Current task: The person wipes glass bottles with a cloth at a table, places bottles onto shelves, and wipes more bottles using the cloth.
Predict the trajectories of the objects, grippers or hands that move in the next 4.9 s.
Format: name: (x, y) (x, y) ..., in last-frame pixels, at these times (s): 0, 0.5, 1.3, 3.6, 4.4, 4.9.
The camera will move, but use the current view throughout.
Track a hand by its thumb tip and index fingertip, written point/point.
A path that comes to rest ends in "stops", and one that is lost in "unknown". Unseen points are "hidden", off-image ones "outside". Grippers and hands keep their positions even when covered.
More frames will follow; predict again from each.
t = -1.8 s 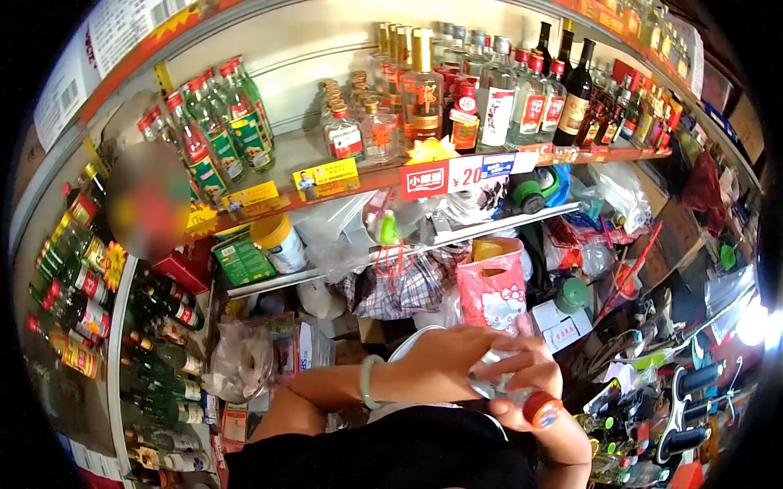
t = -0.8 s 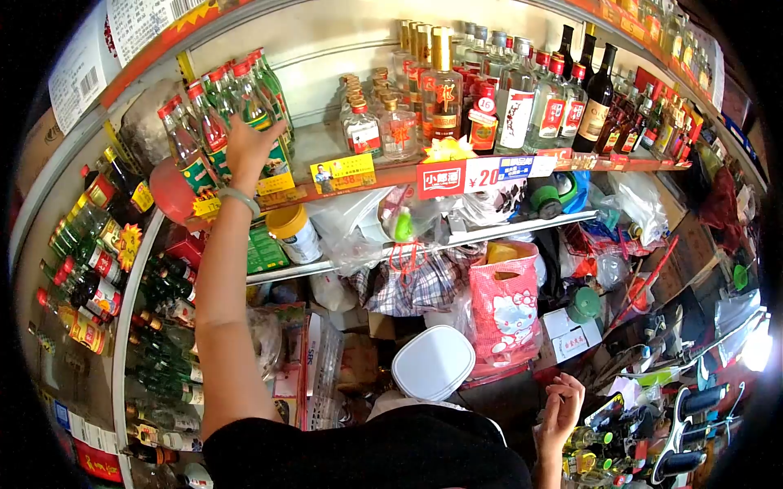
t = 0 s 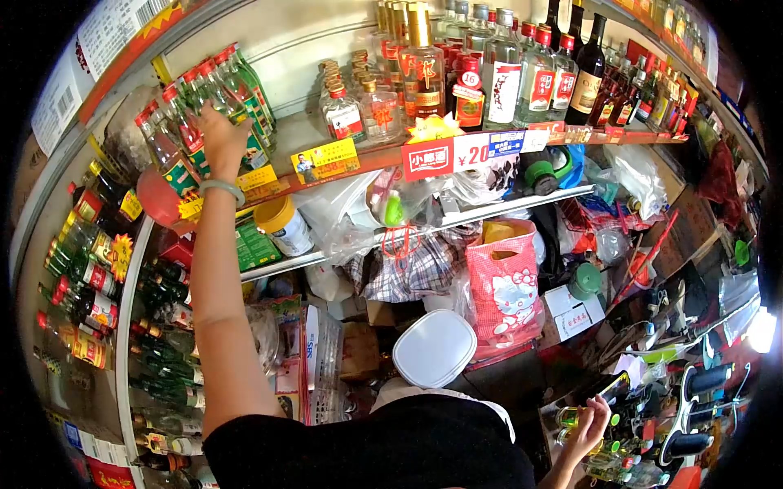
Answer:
clear glass bottle with red cap and green label: (239, 128) (237, 127) hidden (242, 125) (294, 100) (251, 116)
left hand: (248, 117)/(208, 101) (248, 117)/(212, 102) (342, 180)/(304, 154) unknown
right hand: (593, 408)/(592, 403) (617, 435)/(621, 428) (599, 438)/(613, 439) unknown

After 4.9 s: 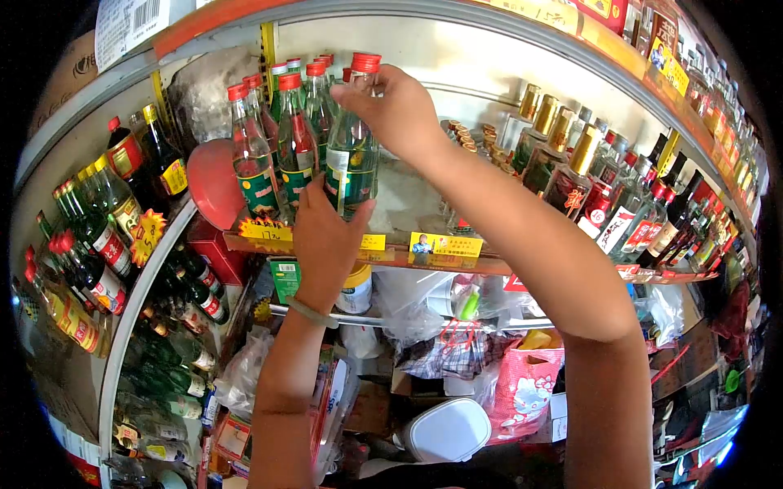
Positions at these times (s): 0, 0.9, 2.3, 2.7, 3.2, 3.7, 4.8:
clear glass bottle with red cap and green label: (352, 144) (326, 143) (361, 152) (368, 157) (365, 159) (391, 173) (391, 173)
clear glass bottle with red cap and green label: (321, 116) (365, 136) (332, 150) (332, 150) (332, 150) hidden hidden
left hand: (368, 204)/(322, 178) (355, 200)/(309, 179) (309, 210)/(301, 194) (351, 252)/(349, 233) (348, 253)/(348, 235) (371, 304)/(349, 281) (508, 452)/(521, 445)
right hand: (336, 96)/(356, 91) (330, 111)/(332, 104) (353, 200)/(374, 164) (366, 200)/(382, 150) (354, 203)/(387, 169) (451, 397)/(456, 367) outside

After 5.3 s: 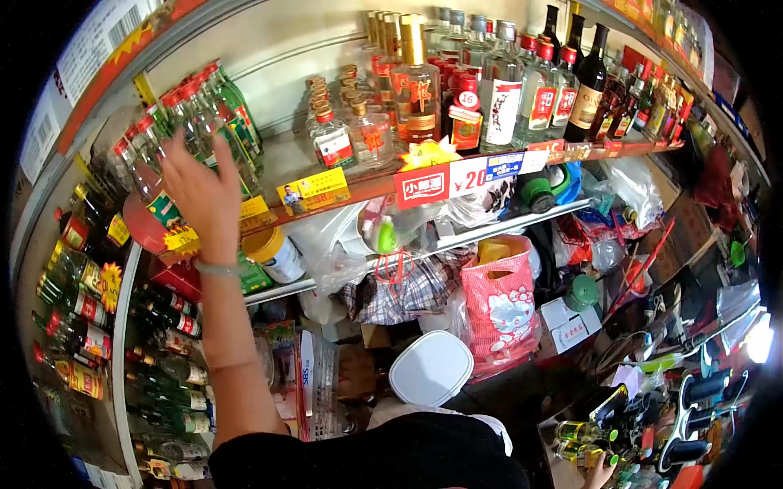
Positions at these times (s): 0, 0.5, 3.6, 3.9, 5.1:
green-capped glass bottle with yellow neck tag: (582, 456) (582, 455) hidden (582, 459) (556, 350)
left hand: (226, 137)/(187, 128) (220, 93)/(197, 99) unknown

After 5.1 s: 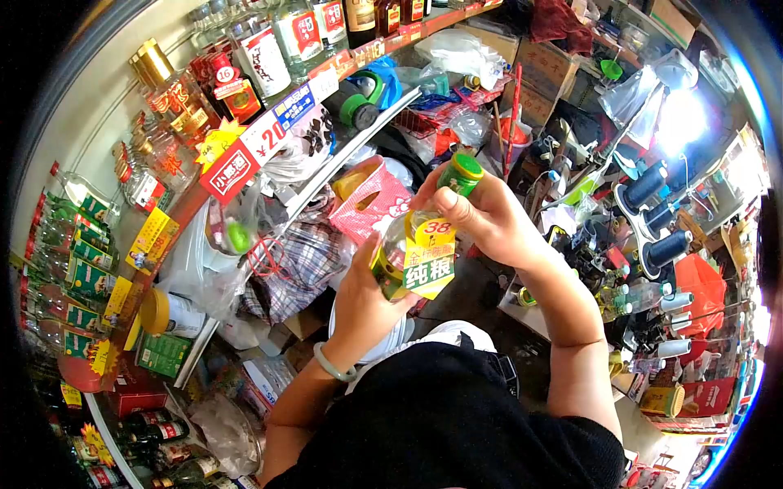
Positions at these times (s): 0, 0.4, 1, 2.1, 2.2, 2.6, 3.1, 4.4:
green-capped glass bottle with yellow neck tag: (418, 235) (431, 260) (468, 298) (583, 332) (587, 330) (596, 331) stops
left hand: (420, 296)/(378, 237) (426, 313)/(400, 265) (465, 330)/(456, 296) (575, 348)/(577, 323) (580, 348)/(581, 325) (591, 352)/(593, 332) stops
right hand: (440, 196)/(428, 195) (463, 227)/(440, 226) (540, 341)/(534, 340) (599, 358)/(607, 356) (602, 358)/(608, 356) (605, 361)/(610, 361) (616, 367)/(614, 368) (590, 349)/(603, 348)

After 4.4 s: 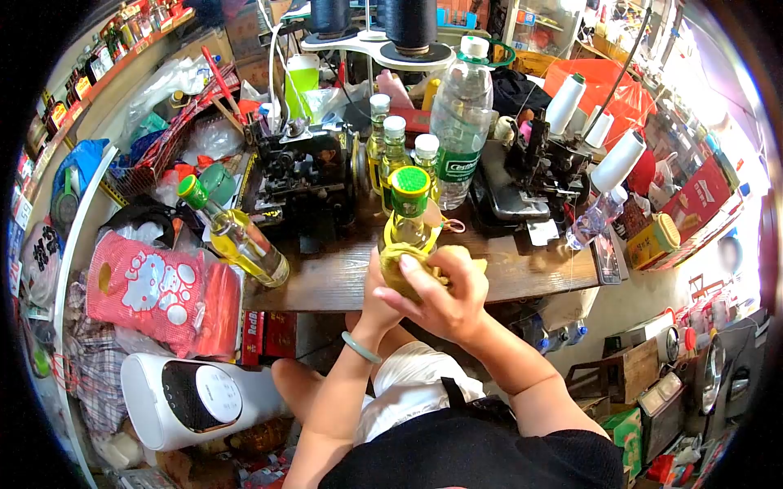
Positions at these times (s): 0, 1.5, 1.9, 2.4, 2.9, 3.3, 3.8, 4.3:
green-capped glass bottle with yellow neck tag: (409, 232) (406, 239) (408, 239) (385, 230) (381, 230) (384, 236) (378, 231) (400, 243)
yellow cloth: (418, 269) (466, 265) (442, 282) (492, 275) (498, 268) (469, 261) (473, 266) (444, 265)
left hand: (429, 275)/(411, 248) (435, 281)/(406, 247) (432, 284)/(405, 251) (401, 280)/(394, 263) (405, 276)/(386, 253) (368, 278)/(386, 243) (368, 279)/(389, 257) (408, 285)/(401, 255)
right hand: (396, 282)/(406, 260) (473, 250)/(473, 228) (448, 278)/(441, 271) (414, 301)/(405, 278) (410, 300)/(401, 282) (445, 252)/(459, 239) (400, 297)/(394, 290) (429, 270)/(429, 231)

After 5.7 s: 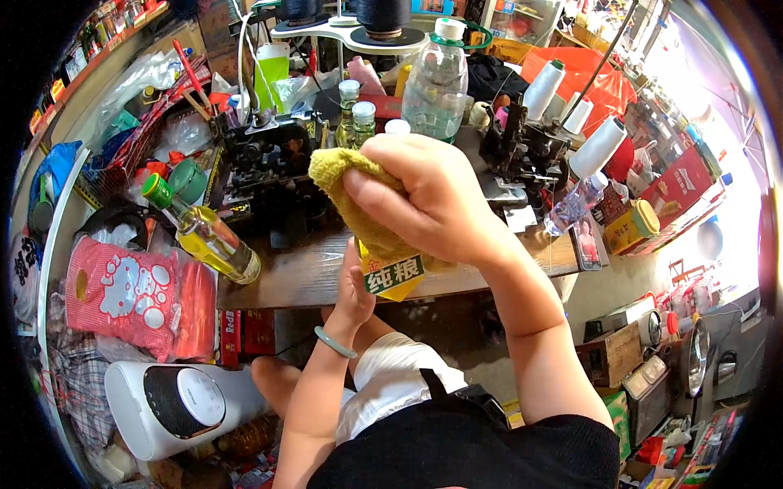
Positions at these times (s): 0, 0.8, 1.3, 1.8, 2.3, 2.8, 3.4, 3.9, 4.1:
green-capped glass bottle with yellow neck tag: (389, 251) (386, 237) (394, 229) (407, 217) (410, 221) (396, 225) (392, 226) (405, 217) (403, 224)
yellow cloth: (367, 202) (418, 246) (424, 212) (442, 212) (446, 241) (431, 261) (438, 267) (435, 264) (436, 235)
left hand: (355, 267)/(375, 234) (368, 268)/(373, 231) (365, 271)/(376, 231) (403, 265)/(374, 231) (404, 272)/(386, 232) (370, 265)/(391, 248) (359, 266)/(389, 254) (379, 266)/(393, 258) (381, 271)/(387, 253)
right hand: (356, 184)/(368, 175) (424, 254)/(420, 227) (392, 248)/(409, 198) (403, 238)/(422, 200) (410, 262)/(428, 237) (401, 288)/(401, 280) (403, 305)/(398, 301) (427, 266)/(431, 253) (439, 242)/(424, 221)

